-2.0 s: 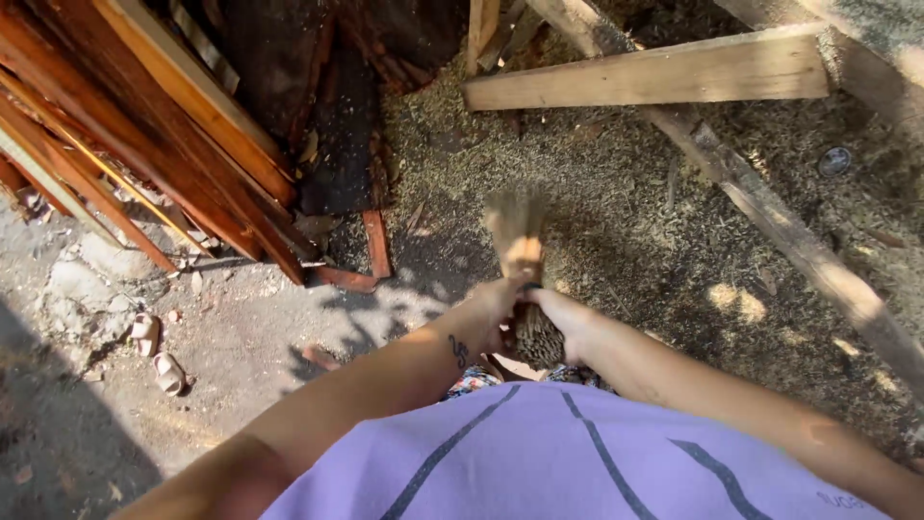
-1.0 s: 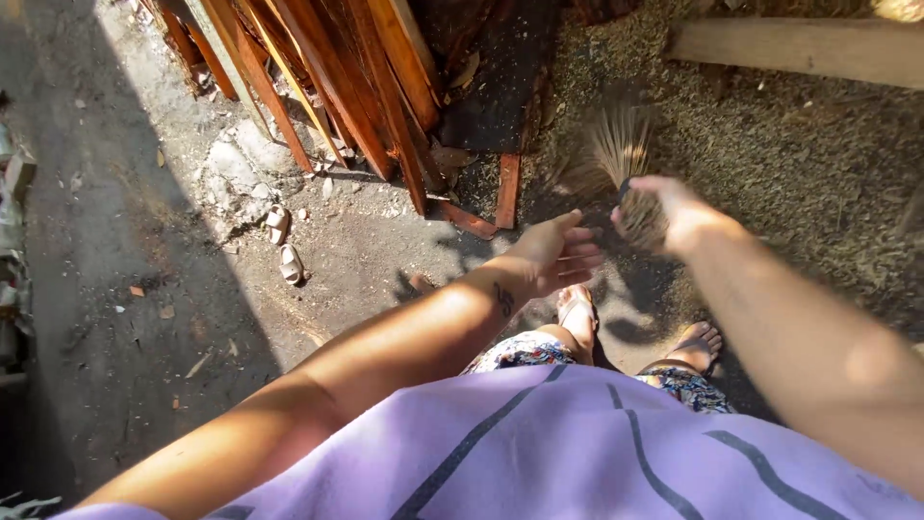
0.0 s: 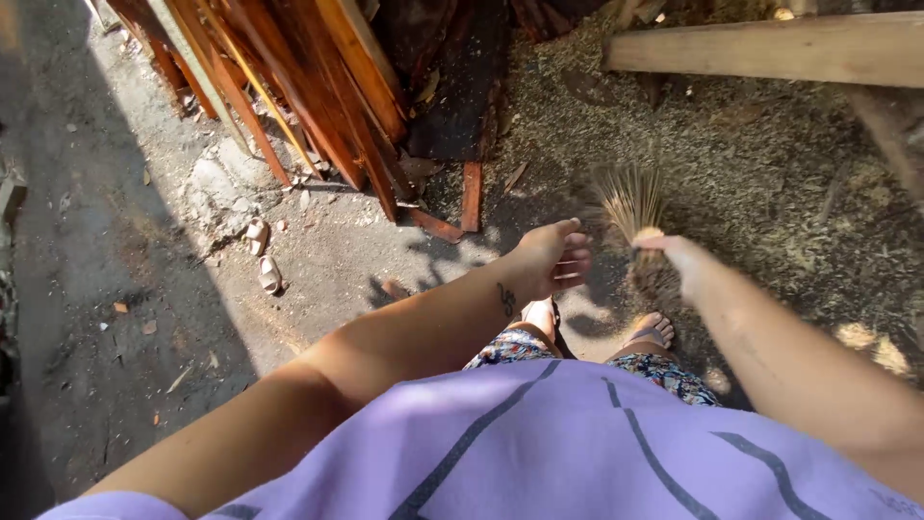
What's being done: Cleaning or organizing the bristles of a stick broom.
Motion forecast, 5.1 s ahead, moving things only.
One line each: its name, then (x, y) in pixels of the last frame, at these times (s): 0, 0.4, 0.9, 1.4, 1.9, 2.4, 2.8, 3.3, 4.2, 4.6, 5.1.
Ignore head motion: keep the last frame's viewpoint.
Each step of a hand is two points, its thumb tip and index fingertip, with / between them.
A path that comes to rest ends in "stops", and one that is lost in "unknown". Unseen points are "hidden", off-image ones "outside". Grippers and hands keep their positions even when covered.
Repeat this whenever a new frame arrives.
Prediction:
stick broom: (641, 231) (586, 284) (619, 279) (637, 282) (655, 248) (673, 221) (598, 240) (557, 218) (671, 204) (652, 262) (649, 310)
left hand: (569, 223)/(579, 244) (616, 269)/(605, 293) (631, 290)/(630, 317) (627, 280)/(630, 313) (606, 258)/(611, 283) (578, 251)/(586, 273) (548, 249)/(561, 267) (498, 252)/(515, 267) (511, 242)/(529, 257) (552, 236)/(573, 251) (677, 291)/(657, 318)
right hand: (623, 249)/(619, 263) (603, 295)/(604, 316) (634, 290)/(615, 306) (639, 295)/(628, 311) (636, 277)/(625, 295) (627, 266)/(623, 280) (601, 233)/(592, 254) (571, 205)/(563, 225) (617, 231)/(619, 238) (662, 252)/(650, 268) (654, 303)/(639, 316)

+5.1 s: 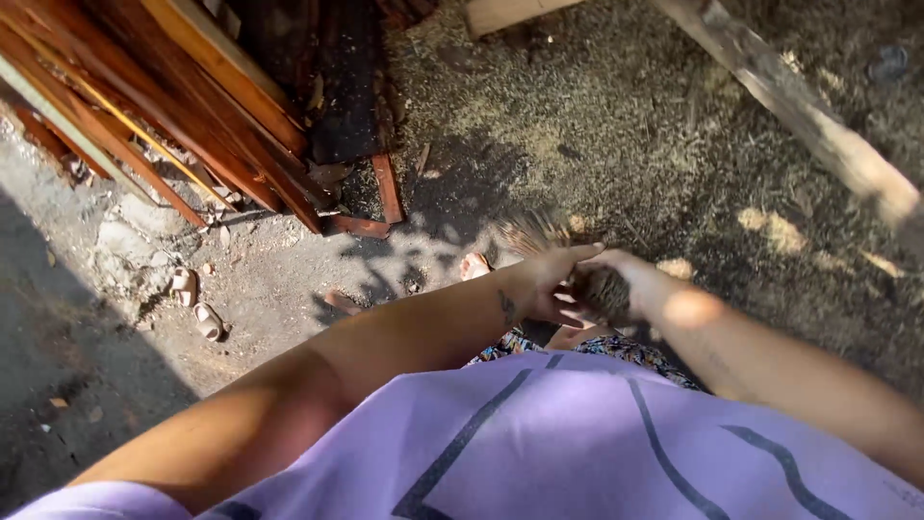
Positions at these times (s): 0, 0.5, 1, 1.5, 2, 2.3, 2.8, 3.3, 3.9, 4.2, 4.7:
stick broom: (575, 269) (563, 291) (586, 246) (635, 275) (636, 221) (607, 264) (664, 311) (660, 261) (644, 271) (644, 218) (616, 202)
left hand: (589, 244)/(584, 274) (593, 278)/(590, 305) (585, 255)/(583, 284) (611, 257)/(606, 285) (644, 254)/(622, 277) (652, 244)/(626, 272) (656, 324)/(648, 330) (677, 283)/(647, 300) (633, 288)/(626, 283) (631, 255)/(622, 261) (615, 247)/(607, 254)
right hand: (579, 261)/(570, 276) (576, 286)/(560, 296) (578, 278)/(562, 285) (632, 326)/(616, 333) (643, 262)/(625, 260) (621, 246)/(593, 247) (661, 302)/(636, 294) (652, 278)/(630, 268) (633, 268)/(611, 258) (630, 246)/(608, 235) (616, 230)/(596, 225)

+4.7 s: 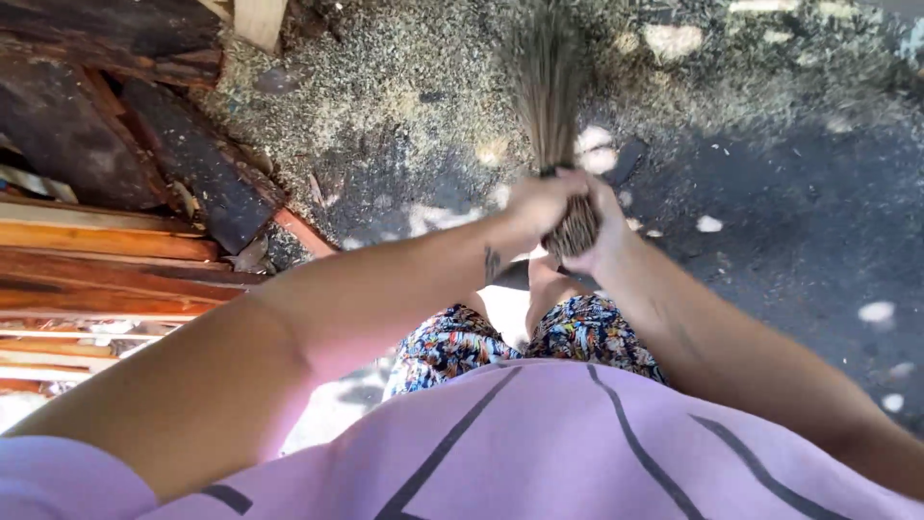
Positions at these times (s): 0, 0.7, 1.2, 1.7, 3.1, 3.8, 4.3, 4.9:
stick broom: (554, 142) (523, 192) (612, 181) (633, 184) (591, 125) (549, 147) (579, 164) (631, 172)
left hand: (582, 179)/(581, 189) (535, 173)/(541, 187) (607, 177)/(606, 187) (635, 200)/(636, 215) (607, 168)/(594, 173) (575, 205)/(568, 198) (614, 246)/(599, 237) (579, 210)/(576, 227)
right hand: (571, 165)/(552, 173) (525, 171)/(501, 177) (604, 168)/(582, 178) (627, 193)/(601, 198) (586, 150)/(561, 165) (555, 189)/(535, 204) (592, 221)/(571, 232) (658, 222)/(623, 234)

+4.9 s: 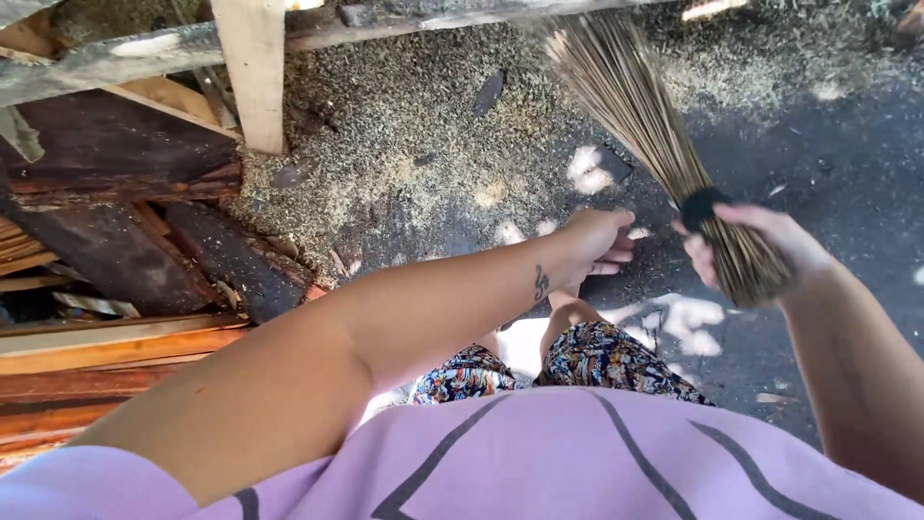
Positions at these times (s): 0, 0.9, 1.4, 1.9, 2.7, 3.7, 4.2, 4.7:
stick broom: (673, 166) (673, 200) (600, 258) (582, 233) (572, 175) (494, 209) (514, 211) (558, 206)
left hand: (628, 214)/(628, 232) (610, 206)/(617, 222) (619, 227)/(620, 252) (623, 210)/(637, 235) (580, 164)/(590, 178) (488, 205)/(517, 213) (504, 215)/(531, 226) (559, 176)/(576, 200)
right hand: (717, 207)/(681, 227) (666, 181)/(658, 192) (603, 248)/(602, 277) (607, 249)/(607, 270) (570, 176)/(571, 197) (496, 194)/(508, 209) (525, 202)/(536, 219) (569, 200)/(564, 221)

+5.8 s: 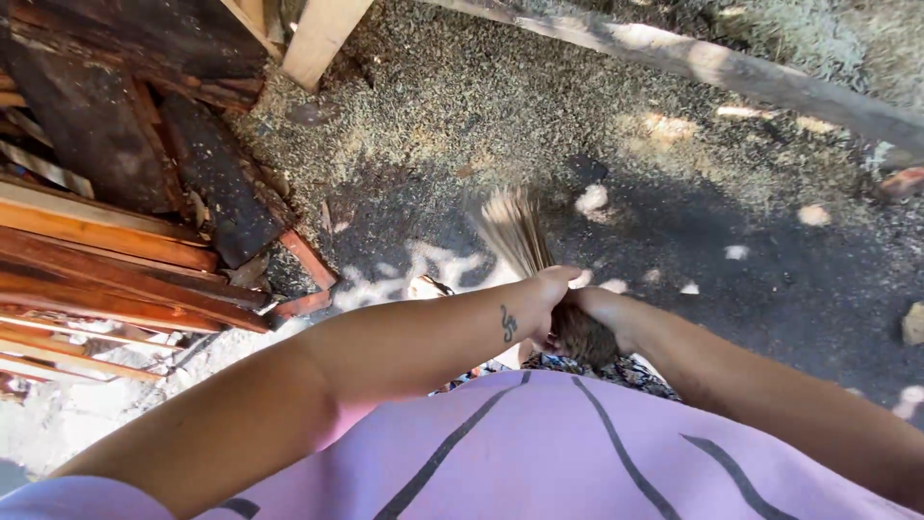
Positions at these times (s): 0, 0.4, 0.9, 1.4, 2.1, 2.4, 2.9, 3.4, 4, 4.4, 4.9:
stick broom: (543, 272) (603, 210) (763, 270) (697, 252) (605, 222) (602, 218) (569, 210) (567, 182) (619, 212) (586, 182) (538, 170)
left hand: (577, 267)/(581, 300) (598, 238)/(604, 267) (575, 220)/(583, 244) (573, 214)/(580, 237) (569, 215)/(573, 241) (564, 215)/(574, 242) (560, 214)/(572, 235) (580, 185)/(572, 210) (618, 182)/(615, 221) (590, 174)/(596, 203) (571, 195)/(561, 192)
right hand: (558, 289)/(549, 312) (619, 258)/(609, 276) (766, 250)/(755, 261) (684, 257)/(675, 265) (608, 195)/(595, 202) (598, 218)/(581, 232) (567, 218)/(552, 229) (575, 192)/(554, 205) (627, 206)/(611, 213) (602, 199)/(583, 210) (559, 187)/(537, 199)

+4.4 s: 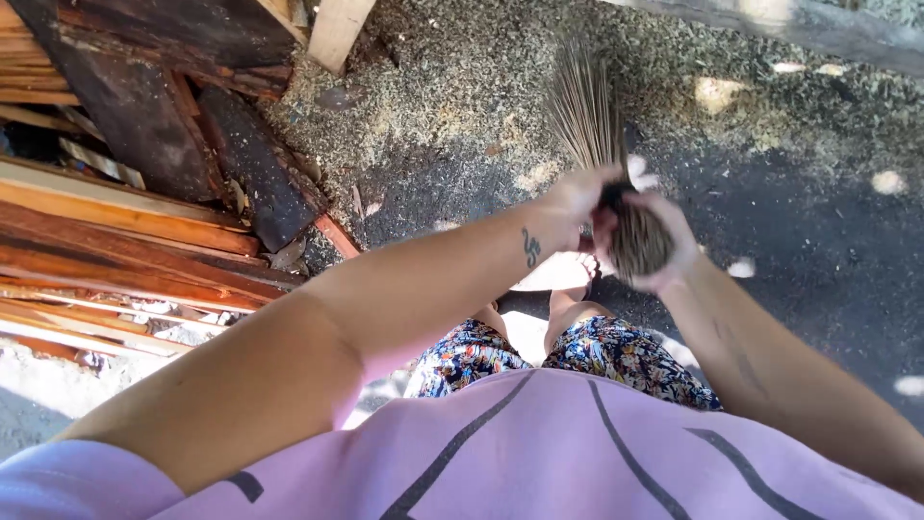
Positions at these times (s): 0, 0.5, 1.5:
stick broom: (609, 173) (557, 161) (674, 192)
left hand: (613, 166)/(621, 195) (593, 188)/(583, 184) (672, 173)/(679, 186)
right hand: (626, 191)/(606, 203) (580, 178)/(558, 191) (664, 167)/(642, 175)

